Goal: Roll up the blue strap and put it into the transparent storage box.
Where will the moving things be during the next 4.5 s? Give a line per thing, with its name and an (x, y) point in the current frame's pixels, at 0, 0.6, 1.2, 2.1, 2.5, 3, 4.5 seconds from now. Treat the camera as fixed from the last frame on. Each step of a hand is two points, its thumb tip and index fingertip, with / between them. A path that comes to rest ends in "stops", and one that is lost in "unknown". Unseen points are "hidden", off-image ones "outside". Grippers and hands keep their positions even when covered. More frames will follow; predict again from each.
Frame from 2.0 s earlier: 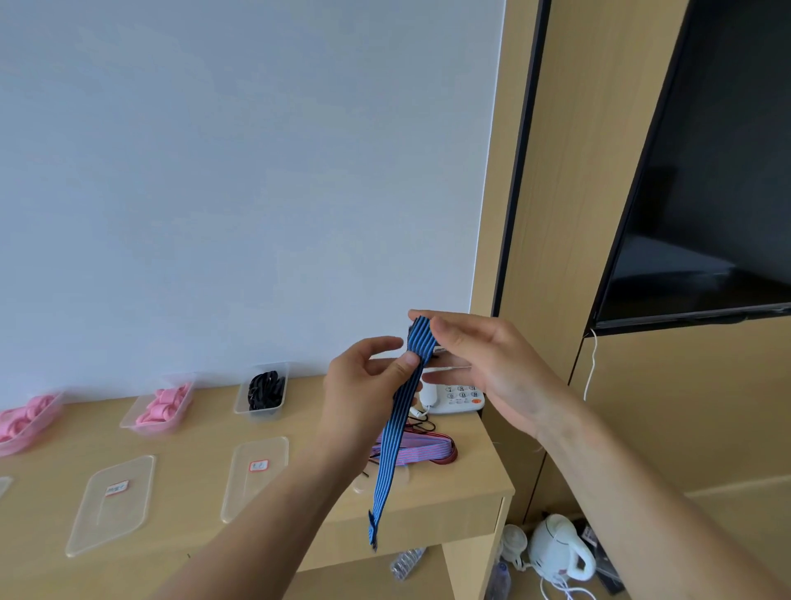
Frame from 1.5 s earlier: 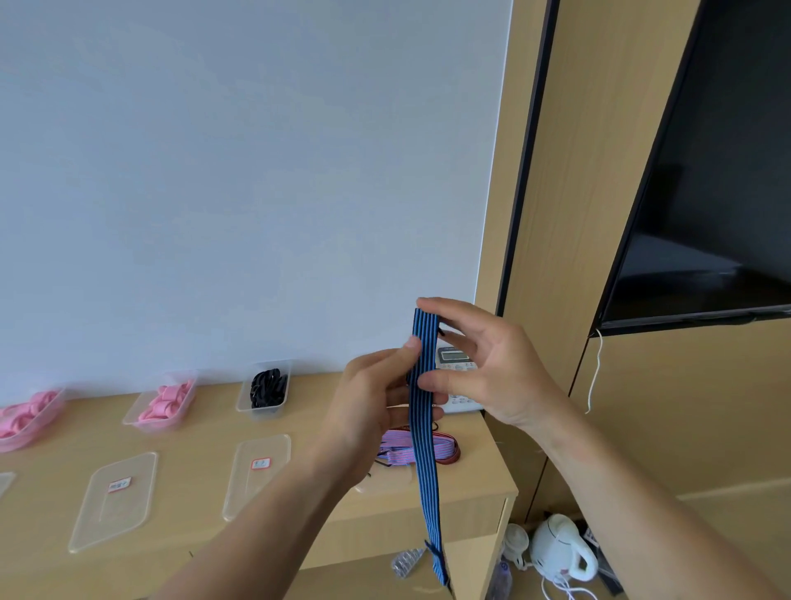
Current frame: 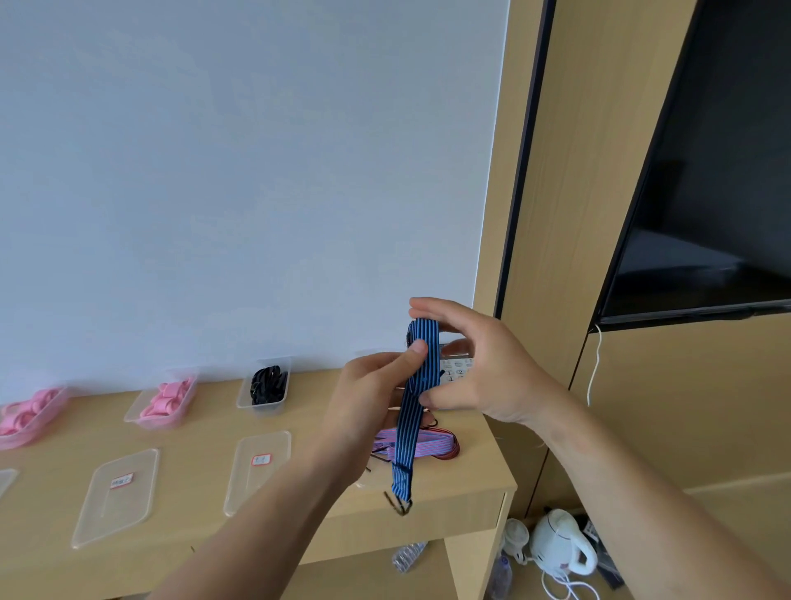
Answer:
blue striped strap: (414, 390) (411, 385) (421, 387) (420, 394) (421, 384) (385, 373) (361, 370)
left hand: (429, 338)/(441, 364) (413, 349)/(426, 323) (427, 368)/(433, 352) (399, 330)/(435, 349) (420, 350)/(435, 343) (382, 353)/(387, 352) (347, 372)/(340, 370)
right hand: (424, 401)/(412, 305) (410, 394)/(413, 318) (431, 317)/(430, 309) (411, 362)/(410, 328) (420, 411)/(413, 320) (394, 441)/(398, 424) (357, 368)/(360, 366)

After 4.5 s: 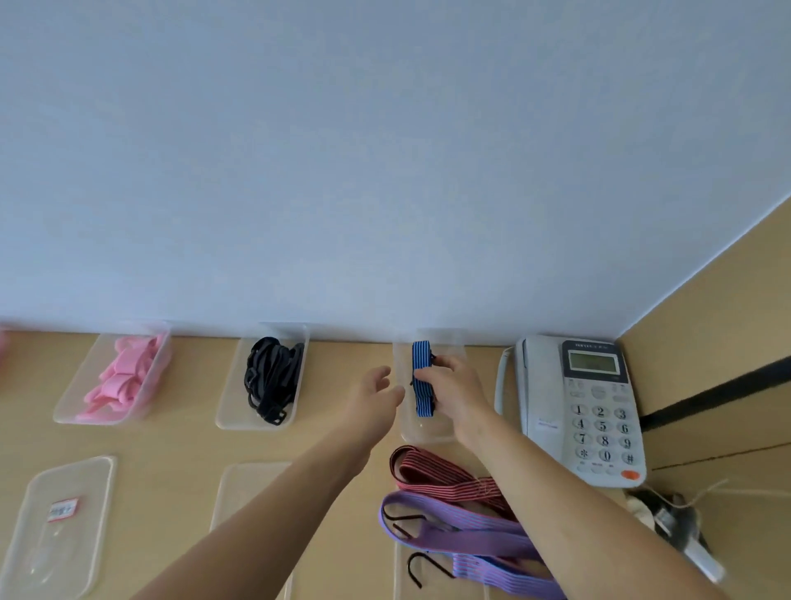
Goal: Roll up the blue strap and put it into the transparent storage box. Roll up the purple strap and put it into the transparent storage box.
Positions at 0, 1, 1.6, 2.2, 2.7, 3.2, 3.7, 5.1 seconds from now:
purple striped strap: (476, 544) (476, 544) (458, 536) (471, 573) outside hidden hidden hidden
left hand: (398, 386)/(386, 366) (403, 439)/(403, 429) (407, 535)/(404, 535) (357, 591)/(352, 584) outside unknown
right hand: (417, 374)/(421, 362) (458, 413)/(461, 402) (497, 573)/(496, 527) outside outside unknown

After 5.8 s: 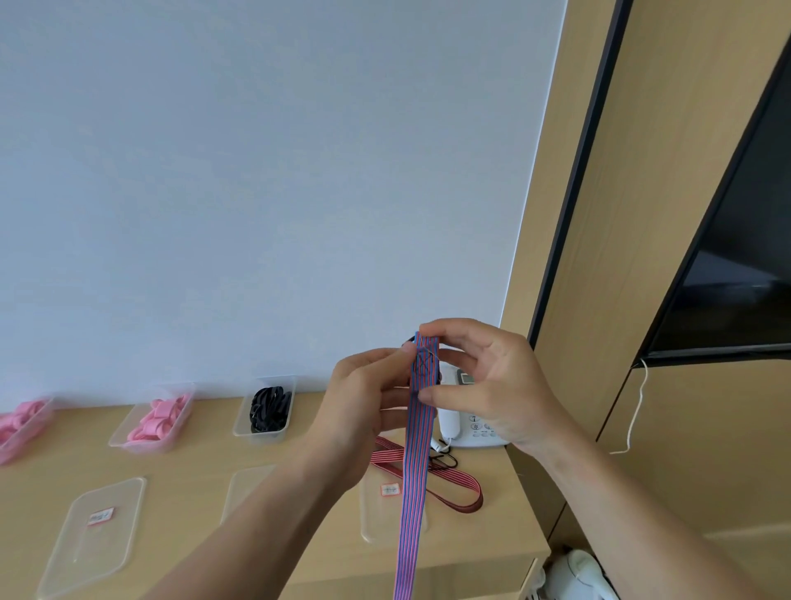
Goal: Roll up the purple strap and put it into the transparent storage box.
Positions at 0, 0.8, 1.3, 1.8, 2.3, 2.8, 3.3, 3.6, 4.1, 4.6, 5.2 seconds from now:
purple striped strap: (418, 439) (424, 431) (423, 421) (434, 414) (438, 426) (427, 450) (445, 439) (437, 434) (433, 425) (422, 439) (437, 420)
left hand: (416, 351)/(435, 368) (425, 380)/(432, 366) (416, 370)/(418, 360) (435, 370)/(438, 358) (439, 387)/(442, 384) (429, 386)/(422, 374) (432, 364)/(457, 386) (441, 387)/(453, 386) (439, 396)/(441, 367) (423, 380)/(438, 385) (409, 362)/(450, 376)
right hand: (423, 398)/(423, 333) (435, 337)/(426, 330) (433, 374)/(430, 325) (431, 382)/(431, 318) (448, 353)/(440, 331) (440, 386)/(428, 350) (441, 422)/(435, 345) (438, 388)/(436, 337) (447, 357)/(440, 336) (437, 376)/(426, 335) (438, 401)/(435, 318)

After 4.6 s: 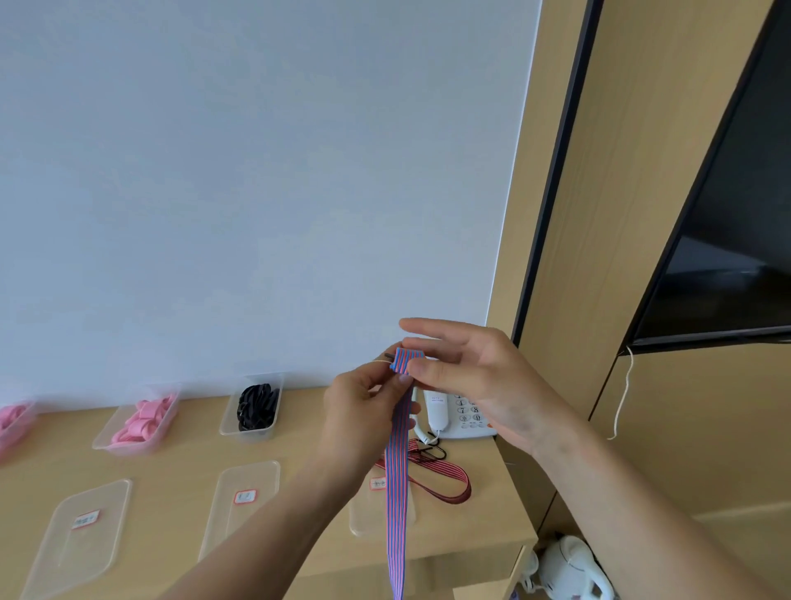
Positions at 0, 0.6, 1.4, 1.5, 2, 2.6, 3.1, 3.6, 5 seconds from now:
purple striped strap: (398, 433) (413, 413) (417, 411) (418, 411) (402, 410) (416, 399) stops
left hand: (401, 374)/(416, 378) (386, 356)/(427, 368) (427, 388)/(431, 385) (425, 389)/(429, 377) (405, 362)/(398, 338) (408, 340)/(432, 343) (424, 354)/(427, 347) (416, 363)/(415, 342) (416, 391)/(417, 364)
right hand: (410, 369)/(400, 327) (413, 394)/(410, 310) (431, 348)/(426, 334) (432, 345)/(428, 324) (425, 350)/(412, 325) (416, 391)/(411, 313) (429, 341)/(427, 311) (444, 326)/(430, 317) (432, 331)/(426, 316)

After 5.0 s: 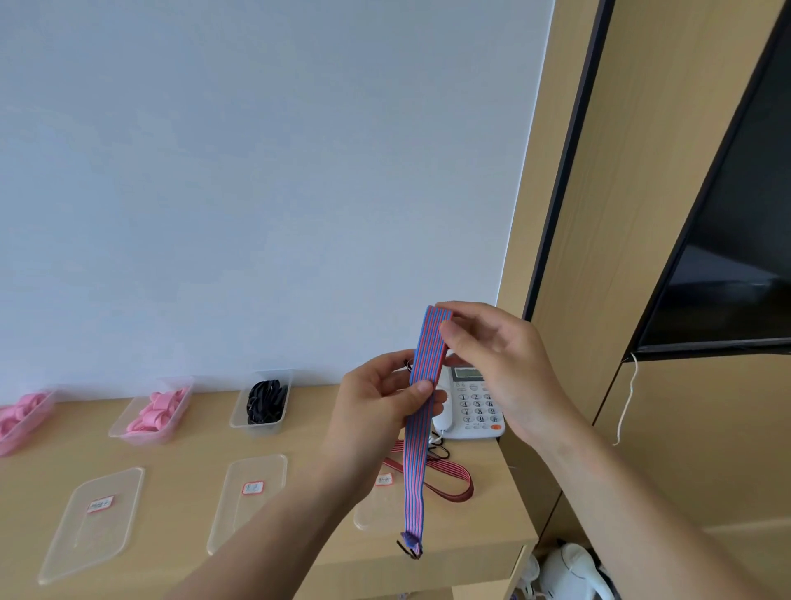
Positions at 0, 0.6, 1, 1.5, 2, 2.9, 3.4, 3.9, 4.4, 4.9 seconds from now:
purple striped strap: (421, 390) (414, 395) (406, 395) (401, 386) (399, 386) (400, 388) (395, 376) (386, 390) (382, 383) (334, 373)
left hand: (424, 385)/(426, 359) (405, 363)/(424, 383) (408, 352)/(423, 372) (403, 370)/(412, 383) (397, 383)/(394, 361) (400, 364)/(414, 383) (392, 391)/(405, 378) (387, 400)/(401, 361) (380, 407)/(391, 364) (330, 379)/(349, 347)
right hand: (440, 327)/(435, 312) (425, 376)/(427, 314) (401, 390)/(408, 320) (409, 344)/(411, 303) (412, 337)/(395, 331) (398, 364)/(400, 328) (390, 344)/(392, 308) (379, 359)/(373, 348) (376, 346)/(370, 346) (317, 357)/(317, 337)

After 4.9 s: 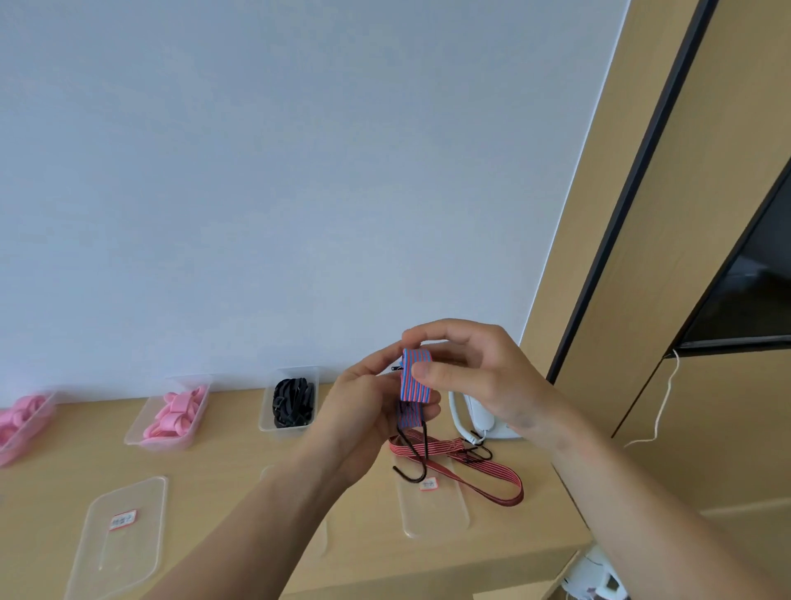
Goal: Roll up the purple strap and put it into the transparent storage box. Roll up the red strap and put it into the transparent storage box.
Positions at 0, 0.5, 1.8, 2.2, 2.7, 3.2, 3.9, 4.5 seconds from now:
purple striped strap: (414, 384) (389, 415) (409, 391) stops
red striped strap: (457, 455) (457, 455) (457, 455) (457, 455) (468, 474) (457, 487) (454, 412) (475, 371)
left hand: (410, 390)/(426, 353) (387, 389)/(387, 366) (402, 404)/(411, 383) (408, 400)/(406, 378) (451, 445)/(448, 439) (454, 456)/(455, 448) (475, 342)/(488, 371) (534, 273)/(555, 305)
right hand: (417, 372)/(406, 345) (372, 441)/(384, 392) (412, 385)/(410, 389) (453, 394)/(454, 396) (475, 474)/(492, 440) (481, 492)/(480, 473) (546, 347)/(514, 339) (540, 263)/(525, 240)

